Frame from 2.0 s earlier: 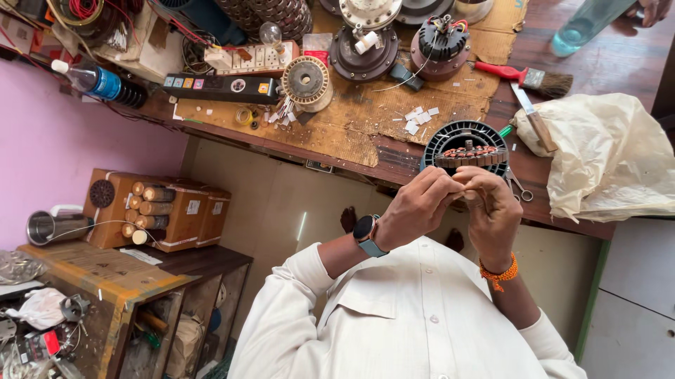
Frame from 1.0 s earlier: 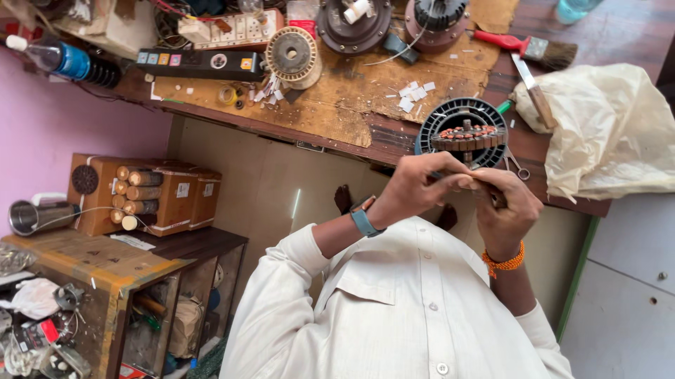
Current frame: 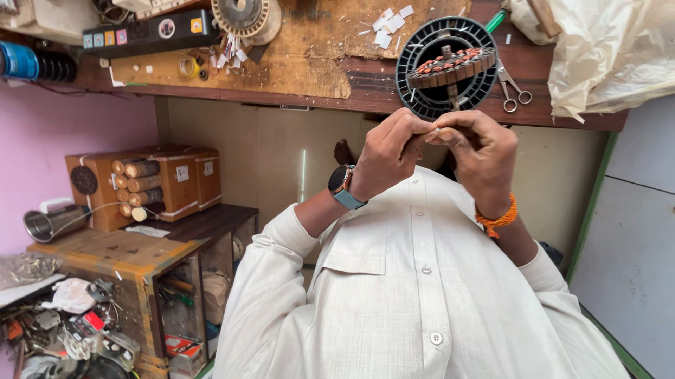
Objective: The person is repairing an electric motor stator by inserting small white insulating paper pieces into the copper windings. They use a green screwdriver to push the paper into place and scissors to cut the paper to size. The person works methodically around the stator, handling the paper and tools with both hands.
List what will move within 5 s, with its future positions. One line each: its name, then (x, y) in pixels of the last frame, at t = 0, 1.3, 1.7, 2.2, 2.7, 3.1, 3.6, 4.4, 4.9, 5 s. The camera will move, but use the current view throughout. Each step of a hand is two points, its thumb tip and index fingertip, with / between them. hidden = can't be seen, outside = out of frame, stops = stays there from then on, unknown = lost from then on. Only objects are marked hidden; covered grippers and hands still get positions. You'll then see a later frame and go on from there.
motor stator with copper windings: (451, 68) (459, 69) (457, 54) (452, 47) (459, 46) (464, 45) (480, 37) (463, 61) (458, 96) (458, 96)
small white insulating paper piece: (437, 130) (489, 115) (473, 67) (478, 47) (471, 49) (471, 43) (472, 45) (474, 66) hidden hidden
left hand: (431, 133)/(429, 127) (452, 110)/(457, 72) (446, 71)/(453, 40) (439, 77)/(442, 27) unknown
right hand: (441, 127)/(442, 122) (494, 114)/(498, 110) (481, 66)/(488, 66) (483, 46)/(490, 43) (481, 47)/(478, 43) (483, 47)/(480, 40) (497, 51)/(489, 54) (474, 67)/(489, 52) (457, 116)/(480, 81) (455, 115)/(479, 81)

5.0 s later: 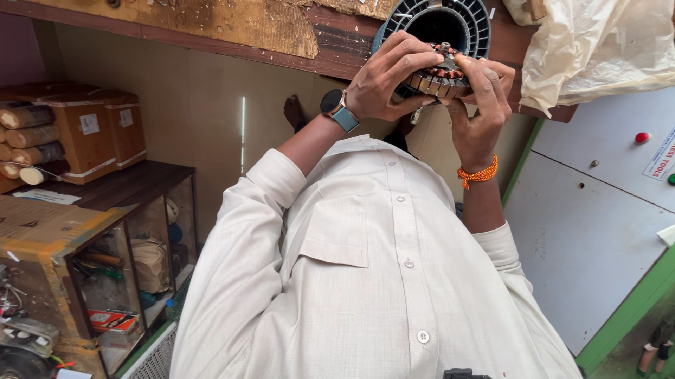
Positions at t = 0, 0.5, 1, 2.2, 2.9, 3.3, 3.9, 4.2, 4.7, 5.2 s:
bunch of white paper pieces: hidden hidden hidden hidden hidden hidden hidden (572, 139) (344, 46) outside
cream plastic bag: (593, 51) (593, 51) (593, 51) (583, 50) outside (602, 12) outside (597, 77) stops
left hand: (433, 101)/(438, 57) (422, 93)/(428, 62) (434, 93)/(436, 64) (391, 70)/(422, 50) (428, 71)/(455, 41) outside outside outside (266, 29)/(272, 39) (294, 62)/(294, 63)
right hand: (432, 95)/(461, 59) (429, 91)/(447, 66) (462, 90)/(464, 57) (600, 23)/(609, 10) outside outside (624, 22)/(620, 6) (574, 127)/(573, 124) (347, 46)/(344, 31) outside

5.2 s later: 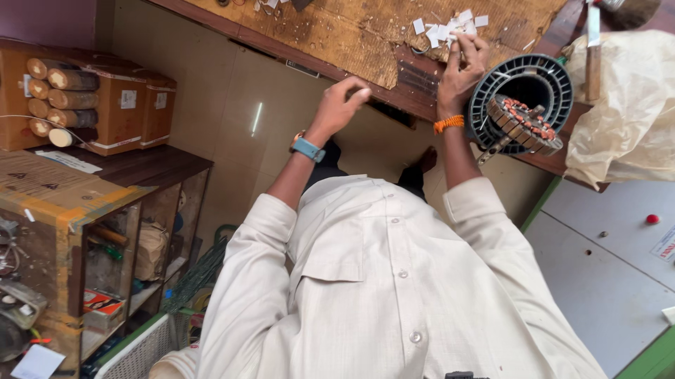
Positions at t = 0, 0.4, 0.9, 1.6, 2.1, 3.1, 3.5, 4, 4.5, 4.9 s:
steel scissors: (555, 136) (555, 136) (555, 136) (535, 129) (510, 147) (496, 157) (529, 174) (593, 166) (562, 166) (588, 170)
small white insulating paper piece: (452, 38) (411, 99) (415, 117) (452, 140) (449, 111) (514, 131) (506, 109) (502, 160) (499, 168) (508, 162)
left hand: (368, 91)/(366, 91) (407, 100)/(412, 87) (417, 127)/(419, 114) (444, 135)/(448, 132) (441, 103)/(448, 94) (521, 119)/(518, 115) (509, 100)/(514, 96) (500, 162)/(509, 145) (497, 170)/(500, 165) (502, 163)/(518, 151)
right hand: (456, 28)/(456, 18) (419, 91)/(415, 89) (423, 129)/(429, 122) (529, 149)/(535, 152) (497, 173)/(527, 151) (465, 216)/(457, 180) (490, 210)/(478, 187) (511, 165)/(523, 151) (492, 169)/(515, 160) (511, 167)/(531, 159)

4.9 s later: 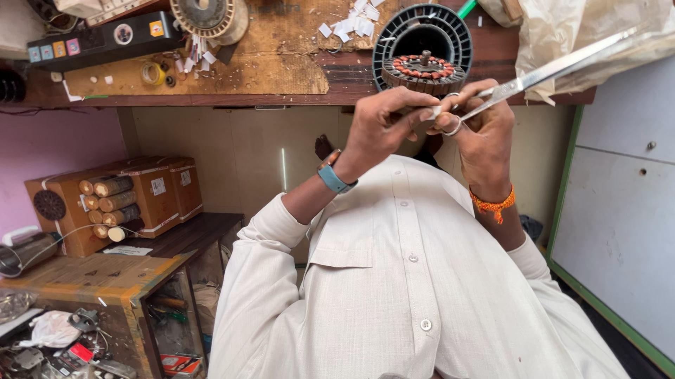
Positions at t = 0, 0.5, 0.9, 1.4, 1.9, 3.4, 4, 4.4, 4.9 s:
steel scissors: (519, 84) (422, 112) (421, 100) (457, 82) (423, 101) (424, 112) (423, 116) (422, 118) (428, 109)
small white insulating paper piece: (435, 111) (410, 66) (408, 62) (395, 28) (411, 52) (411, 58) (412, 72) (414, 76) (424, 79)
left hand: (428, 114)/(435, 97) (405, 56)/(408, 55) (403, 53)/(406, 52) (386, 42)/(387, 38) (399, 53)/(407, 44) (402, 55)/(408, 48) (406, 67)/(412, 63) (410, 71)/(414, 68) (419, 71)/(423, 71)
right hand: (439, 114)/(458, 99) (419, 173)/(400, 142) (421, 168)/(412, 145) (436, 143)/(428, 129) (417, 171)/(408, 134) (431, 173)/(431, 163) (426, 180)/(421, 160) stops

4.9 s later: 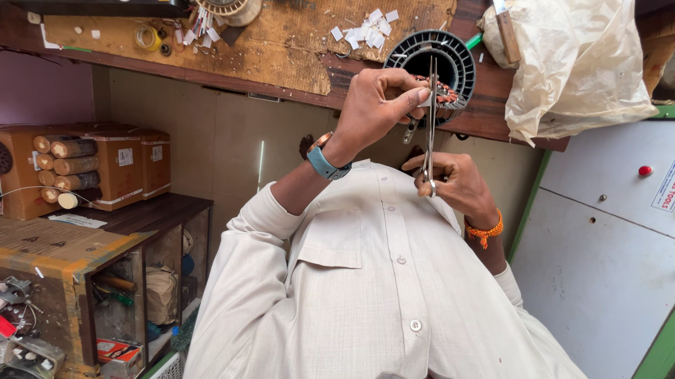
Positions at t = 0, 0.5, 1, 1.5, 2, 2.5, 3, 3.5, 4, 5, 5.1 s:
steel scissors: (431, 126) (490, 99) (494, 93) stops
small white insulating paper piece: (426, 98) (417, 88) (414, 130) (429, 134) (439, 128) (443, 121) (440, 123) (424, 139) (422, 132) (420, 156) (417, 160)
left hand: (423, 89)/(427, 91) (407, 87)/(418, 82) (407, 127)/(411, 121) (426, 134)/(426, 127) (435, 129)/(431, 125) (437, 128)/(444, 114) (432, 127)/(437, 119) (418, 140)/(421, 134) (420, 134)/(417, 129) (419, 167)/(426, 150) (418, 170)/(424, 152)
right hand: (411, 193)/(409, 170) (465, 143)/(475, 125) (501, 104)/(503, 93) (429, 132)/(436, 127) (441, 125)/(449, 121) (451, 123)/(452, 117) (440, 125)/(450, 118) (420, 137)/(432, 140) (424, 133)/(431, 126) (429, 152)/(427, 153) (426, 155)/(424, 156)

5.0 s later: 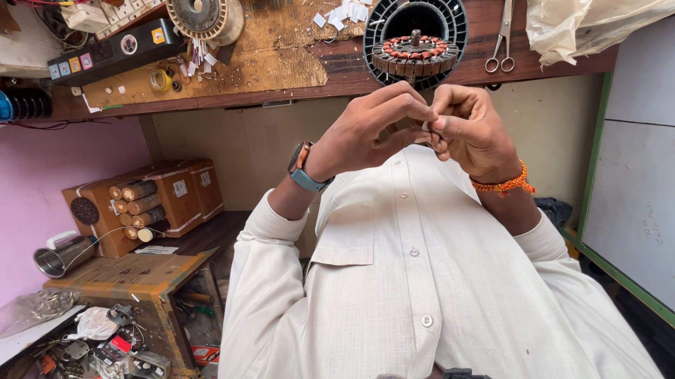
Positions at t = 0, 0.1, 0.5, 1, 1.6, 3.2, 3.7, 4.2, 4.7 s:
motor stator with copper windings: (415, 55) (415, 55) (415, 55) (421, 57) (417, 31) (412, 46) (414, 47) (405, 25) (417, 47)
green screwdriver: outside outside outside outside outside hidden (507, 52) (503, 98) (479, 35)
small white insulating paper piece: (426, 125) (424, 131) (422, 126) (466, 85) (415, 54) hidden hidden hidden hidden
left hand: (425, 138)/(426, 118) (425, 142)/(426, 121) (424, 133)/(410, 125) (413, 72)/(432, 34) (415, 42)/(418, 17) (387, 84)/(379, 10) (374, 82)/(400, 76) (399, 78)/(371, 32) (410, 70)/(439, 28)
right hand: (438, 118)/(436, 120) (436, 122)/(435, 123) (430, 124)/(429, 128) (467, 86)/(467, 85) (422, 56)/(425, 55) unknown

